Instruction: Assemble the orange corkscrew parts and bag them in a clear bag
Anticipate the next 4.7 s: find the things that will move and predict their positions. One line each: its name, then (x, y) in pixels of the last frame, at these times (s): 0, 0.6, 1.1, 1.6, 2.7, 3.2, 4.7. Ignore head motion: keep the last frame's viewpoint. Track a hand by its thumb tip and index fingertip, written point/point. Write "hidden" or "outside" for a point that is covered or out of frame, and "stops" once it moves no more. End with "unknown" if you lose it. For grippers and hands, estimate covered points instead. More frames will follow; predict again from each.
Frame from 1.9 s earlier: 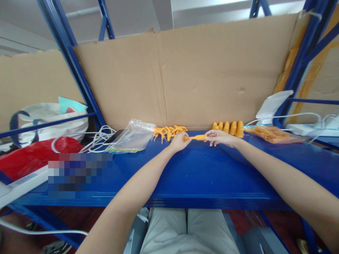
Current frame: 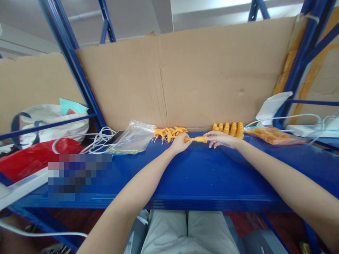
orange corkscrew with sleeve: (198, 139) (201, 135) (206, 135) (206, 135) (206, 134) (208, 133) (206, 131)
orange T-handle corkscrew: hidden hidden hidden (172, 136) (186, 142) stops
left hand: (190, 141)/(189, 140) (185, 138)/(186, 132) (175, 142)/(179, 135) (176, 140)/(178, 138) (183, 142)/(184, 143) stops
right hand: (203, 138)/(202, 138) (206, 135)/(206, 135) (209, 133)/(213, 138) (209, 140)/(210, 140) (209, 140)/(206, 136) (210, 140)/(208, 136) (224, 135)/(224, 133)

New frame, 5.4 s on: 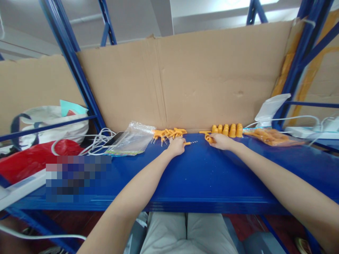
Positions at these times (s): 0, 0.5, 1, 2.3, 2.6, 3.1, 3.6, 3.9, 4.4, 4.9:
orange corkscrew sleeve: (210, 140) (206, 142) (202, 142) stops
right hand: (210, 143)/(207, 140) (207, 143)/(205, 140) (204, 144)/(201, 139) (202, 144)/(201, 139) (202, 142)/(201, 137) (203, 142)/(203, 137) (201, 143)/(202, 141) (201, 142)/(203, 142) (201, 134)/(206, 144) (202, 138)/(204, 143)

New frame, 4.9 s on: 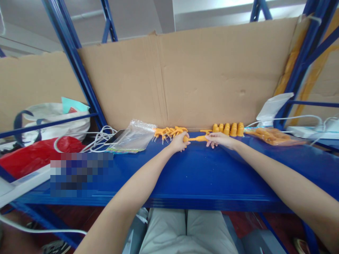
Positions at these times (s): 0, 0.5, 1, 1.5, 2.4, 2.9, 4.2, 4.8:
orange T-handle corkscrew: (188, 140) (188, 140) (188, 138) (200, 129) (198, 133) stops
orange corkscrew sleeve: (202, 138) (202, 139) (201, 137) (211, 130) (206, 135) (203, 137) stops
orange T-handle corkscrew: hidden hidden hidden hidden hidden (183, 133) (185, 139) (187, 140)
left hand: (189, 143)/(189, 139) (188, 143)/(189, 139) (187, 142)/(189, 136) (181, 142)/(183, 135) (186, 141)/(187, 137) (184, 141)/(188, 140) (183, 145)/(189, 141) (187, 143)/(191, 142)
right hand: (202, 136)/(205, 141) (201, 134)/(207, 142) (201, 133)/(205, 140) (208, 132)/(211, 131) (205, 137)/(208, 135) (204, 140)/(204, 140) (229, 129)/(229, 123) (230, 132)/(229, 128)

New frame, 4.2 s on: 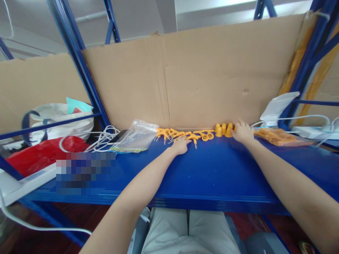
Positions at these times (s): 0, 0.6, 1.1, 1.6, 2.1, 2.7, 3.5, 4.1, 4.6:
orange T-handle corkscrew: (188, 139) (189, 140) (190, 141) (190, 144) (193, 143) (191, 139) (191, 138) stops
orange corkscrew sleeve: hidden (235, 133) (230, 134) (228, 133) (226, 130) (212, 139) (209, 138) (206, 136) (205, 137)
left hand: (185, 145)/(191, 141) (189, 143)/(194, 142) (189, 140)/(192, 142) (187, 142)/(191, 140) (187, 144)/(189, 143) (186, 140)/(187, 138) (186, 140)/(188, 136) (189, 139)/(191, 137) (191, 140)/(191, 136)
right hand: (232, 129)/(232, 123) (233, 132)/(231, 128) (226, 135)/(226, 133) (225, 136)/(226, 136) (227, 133)/(225, 128) (215, 142)/(208, 140) (208, 142)/(206, 140) (203, 140)/(203, 138) (205, 134)/(210, 139)

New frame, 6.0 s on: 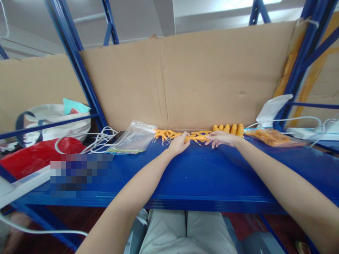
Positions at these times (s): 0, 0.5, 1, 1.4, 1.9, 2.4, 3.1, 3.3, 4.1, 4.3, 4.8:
orange T-handle corkscrew: (190, 138) (190, 138) (190, 138) (190, 138) (192, 133) (203, 125) (195, 132) stops
orange corkscrew sleeve: (202, 138) (203, 139) (203, 138) (204, 138) (208, 131) (217, 126) (202, 136) (201, 136) (197, 138) stops
orange T-handle corkscrew: hidden hidden hidden hidden (193, 139) (193, 139) (191, 139) (194, 141) (195, 148) (197, 150) (193, 148)
left hand: (189, 141)/(189, 137) (189, 141)/(189, 137) (189, 141)/(190, 137) (190, 141)/(190, 136) (191, 136)/(189, 128) (196, 148)/(200, 145) (186, 141)/(189, 143) (193, 143)/(195, 145) (194, 149)/(196, 151) (196, 151)/(199, 152) (191, 148)/(192, 148)
right hand: (203, 136)/(204, 140) (202, 132)/(205, 141) (202, 132)/(205, 142) (204, 129)/(206, 143) (208, 127)/(208, 131) (210, 126)/(213, 125) (201, 138)/(198, 128) (201, 139)/(197, 127) (199, 139)/(198, 135) (200, 138)/(199, 133) (220, 136)/(217, 132)

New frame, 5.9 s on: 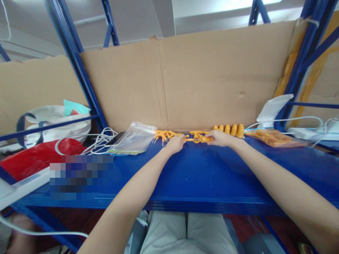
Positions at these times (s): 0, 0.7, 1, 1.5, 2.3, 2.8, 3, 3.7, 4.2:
orange corkscrew sleeve: (208, 140) (205, 139) (203, 138) (202, 139) (202, 138) (201, 138) (201, 138) (201, 138) (202, 135)
right hand: (207, 144)/(204, 142) (203, 142)/(198, 141) (202, 142)/(199, 137) (202, 132)/(207, 142) (203, 133)/(204, 140) (202, 133)/(204, 141) (201, 135)/(204, 141) (202, 130)/(206, 143) (203, 132)/(202, 135)

